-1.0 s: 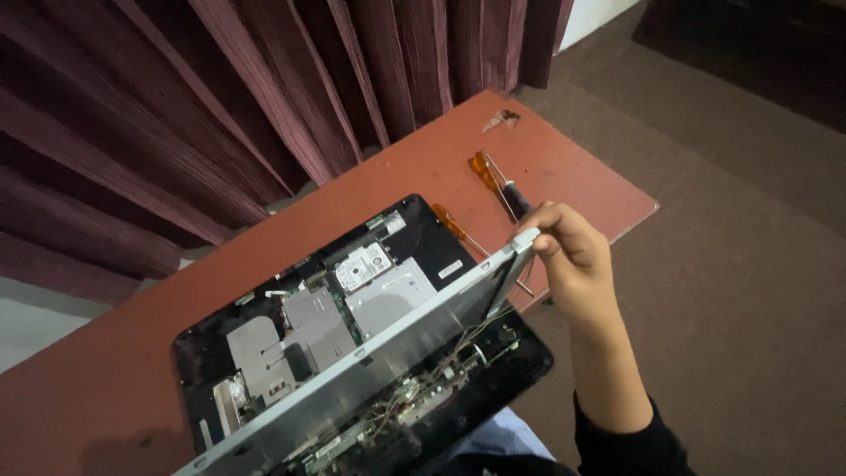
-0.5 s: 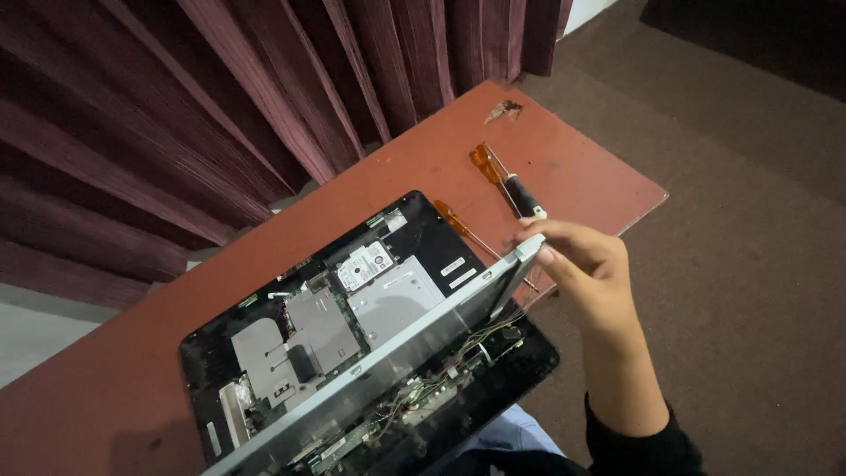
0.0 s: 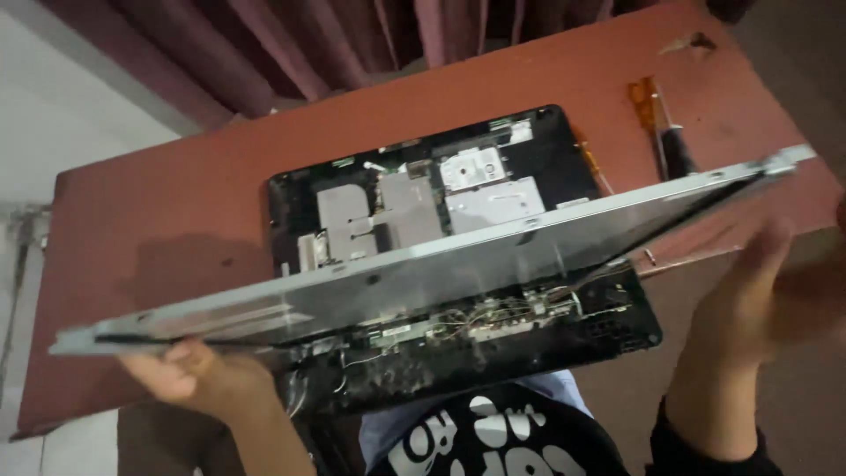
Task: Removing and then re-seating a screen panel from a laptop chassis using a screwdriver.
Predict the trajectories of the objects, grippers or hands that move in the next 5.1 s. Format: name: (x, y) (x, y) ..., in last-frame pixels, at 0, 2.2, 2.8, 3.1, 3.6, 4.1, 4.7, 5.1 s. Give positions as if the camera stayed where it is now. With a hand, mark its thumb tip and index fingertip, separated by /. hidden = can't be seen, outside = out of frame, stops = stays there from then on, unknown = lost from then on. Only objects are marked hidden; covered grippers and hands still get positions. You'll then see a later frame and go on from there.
silver-framed LCD screen panel: (430, 272) (415, 290) (423, 323) (427, 283) (434, 262) (431, 246) (441, 245) (439, 249)
left hand: (173, 373)/(137, 327) (175, 385)/(139, 335) (168, 373)/(112, 371) (168, 356)/(154, 344) (178, 340)/(145, 320) (183, 321)/(153, 309) (202, 318)/(171, 294) (196, 323)/(163, 300)
right hand: (773, 219)/(814, 215) (610, 281)/(649, 234) (637, 261)/(662, 228) (626, 240)/(647, 214) (450, 342)/(458, 312) (434, 331)/(453, 323) (433, 333)/(413, 305) (442, 343)/(426, 339)

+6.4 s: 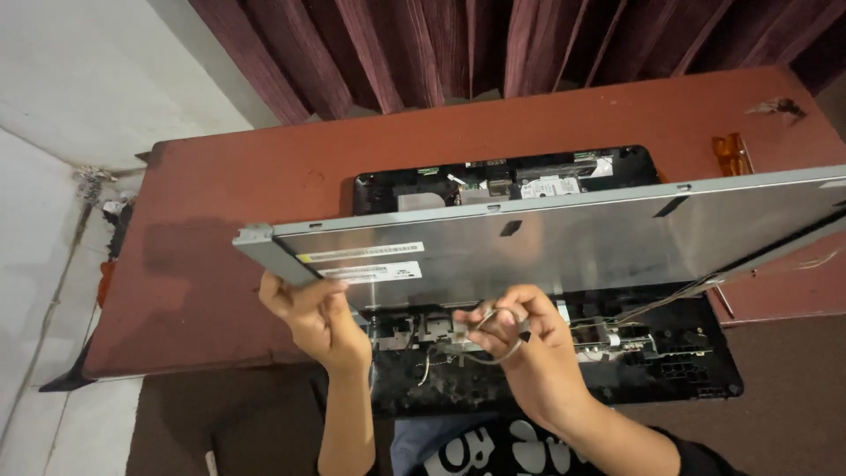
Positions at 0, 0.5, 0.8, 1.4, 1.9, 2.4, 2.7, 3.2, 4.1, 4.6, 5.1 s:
silver-framed LCD screen panel: (553, 250) (549, 256) (556, 257) (551, 250) (535, 230) (523, 232) (516, 238) stops
display cable with yellow-taped connector: (492, 331) (388, 325) (391, 313) (414, 297) (458, 314) (457, 307) (452, 309) stops
left hand: (336, 290)/(346, 288) (363, 332)/(383, 330) (380, 316)/(381, 323) (384, 318)/(373, 327) (374, 301)/(356, 328) (370, 294)/(357, 318) (369, 295)/(351, 325) (365, 297)/(351, 325) stops
right hand: (505, 318)/(504, 311) (417, 370)/(438, 374) (439, 357)/(425, 331) (439, 312)/(424, 283) (474, 320)/(461, 314) (480, 313)/(457, 298) (478, 313)/(452, 302) stops

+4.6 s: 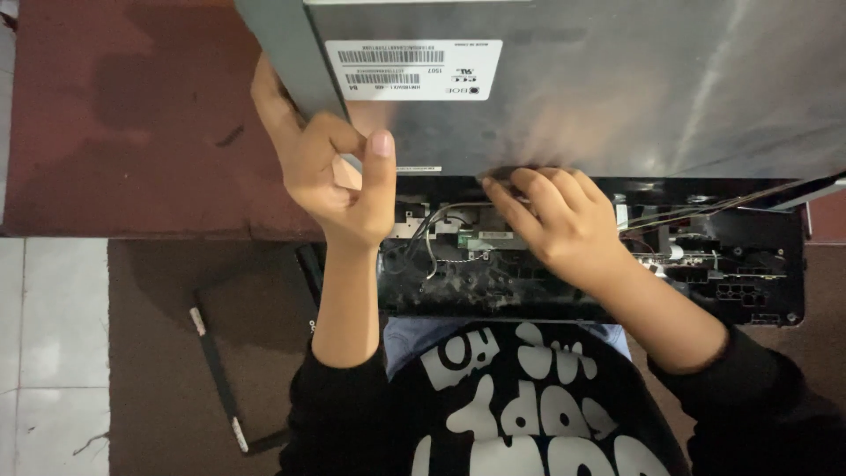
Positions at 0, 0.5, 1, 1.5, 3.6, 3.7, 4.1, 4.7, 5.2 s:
silver-framed LCD screen panel: (619, 71) (616, 71) (620, 54) (620, 49) (509, 23) outside (601, 19) (601, 62) (555, 109)
display cable with yellow-taped connector: (485, 182) (484, 186) (499, 186) (502, 187) hidden hidden hidden hidden hidden
left hand: (386, 133)/(363, 170) (387, 139)/(362, 174) (382, 137)/(355, 169) (376, 138)/(352, 165) (198, 178)/outside (233, 158)/outside (289, 139)/(268, 101) (341, 102)/(330, 68) (355, 108)/(343, 84)
right hand: (515, 191)/(486, 170) (510, 191)/(488, 173) (546, 210)/(565, 137) (564, 217)/(532, 172) outside outside outside outside (771, 109)/(792, 94)

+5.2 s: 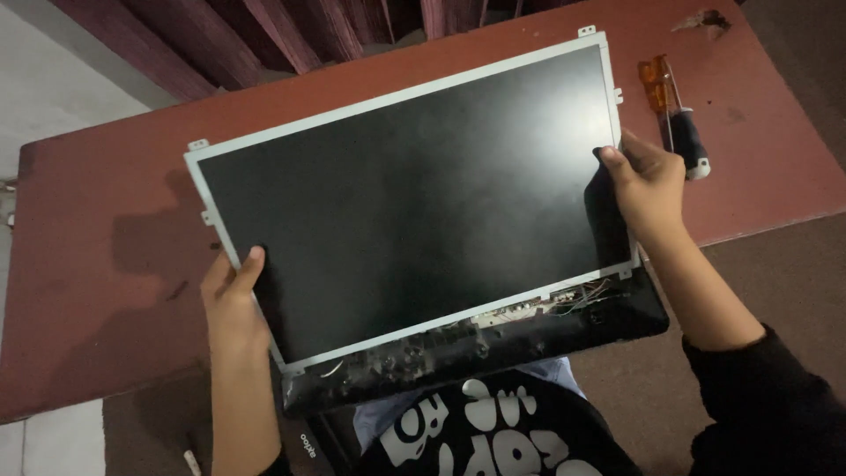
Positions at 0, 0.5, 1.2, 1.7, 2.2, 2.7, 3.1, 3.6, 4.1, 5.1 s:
silver-framed LCD screen panel: (426, 206) (438, 207) (451, 203) (447, 206) (451, 204) (455, 209) (451, 213) (466, 218) (446, 234) (447, 224)
left hand: (256, 258)/(246, 238) (281, 246)/(268, 233) (294, 238)/(279, 222) (286, 236)/(266, 212) (294, 242)/(274, 222) (253, 253)/(233, 231) (290, 316)/(282, 295) (295, 319)/(284, 300) (289, 314)/(252, 276) (341, 274)/(303, 231)
right hand: (605, 154)/(620, 134) (600, 154)/(606, 153) (619, 149)/(634, 139) (611, 161)/(623, 150) (610, 152)/(625, 141) (607, 158)/(623, 148) (614, 154)/(623, 152) (640, 84)/(638, 74) (516, 166)/(529, 114) (612, 220)/(609, 196)

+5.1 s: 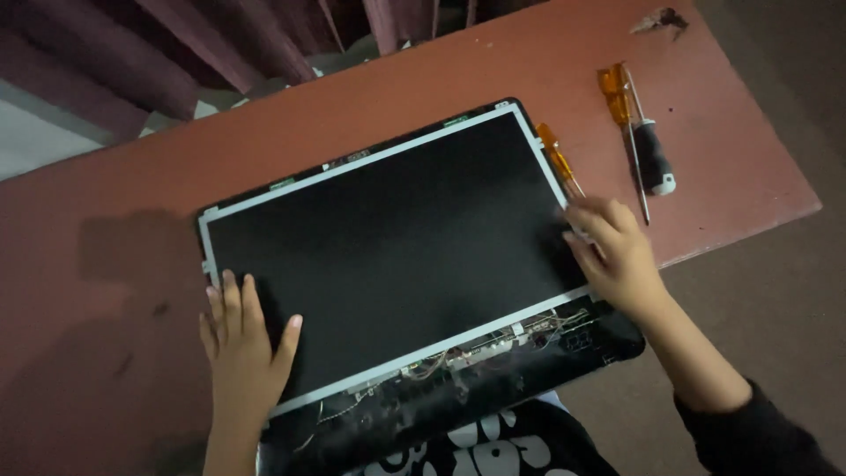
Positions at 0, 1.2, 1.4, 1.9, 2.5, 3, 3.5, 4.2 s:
long orange-handled screwdriver: (568, 178) (577, 168) (666, 139) (441, 236) (228, 228) (215, 276) (218, 222) (206, 212)
left hand: (297, 326)/(251, 285) (455, 383)/(446, 346) (335, 392)/(325, 362) (313, 431)/(287, 407) (322, 442)/(336, 406) (310, 445)/(335, 410) (286, 443)/(325, 404) (287, 441)/(319, 405)
right hand: (566, 244)/(561, 221) (612, 228)/(600, 238) (632, 229)/(624, 230) (352, 310)/(347, 299) (181, 294)/(178, 294) (167, 333)/(161, 339) (167, 287)/(167, 289) (190, 276)/(193, 279)

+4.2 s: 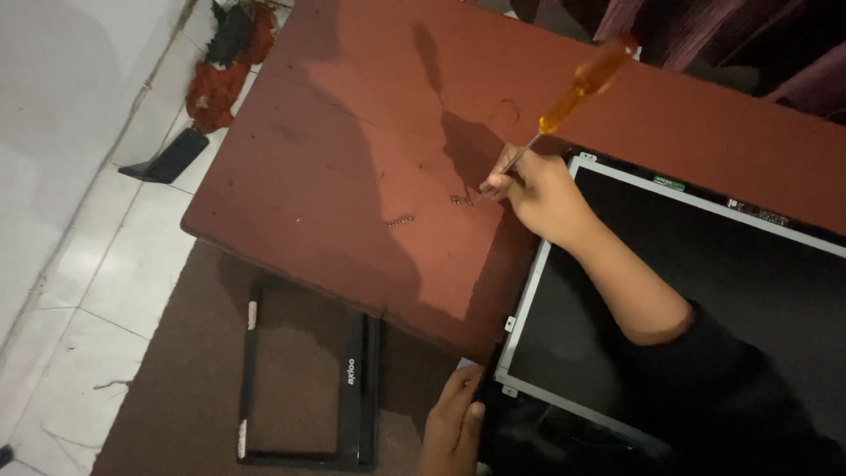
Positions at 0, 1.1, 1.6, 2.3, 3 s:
long orange-handled screwdriver: (546, 127) (621, 174) (595, 262) (528, 311) (517, 321)
tiny metal screw: (471, 202) (478, 278) (492, 342) (477, 383) (471, 382)
left hand: (480, 400)/(495, 376) (483, 290)/(474, 279) (488, 346)/(487, 336) (436, 371)/(452, 343) (439, 374)/(452, 348)
right hand: (493, 178)/(496, 184) (535, 234)/(530, 244) (514, 326)/(515, 331) (480, 368)/(493, 372) (479, 371)/(491, 377)

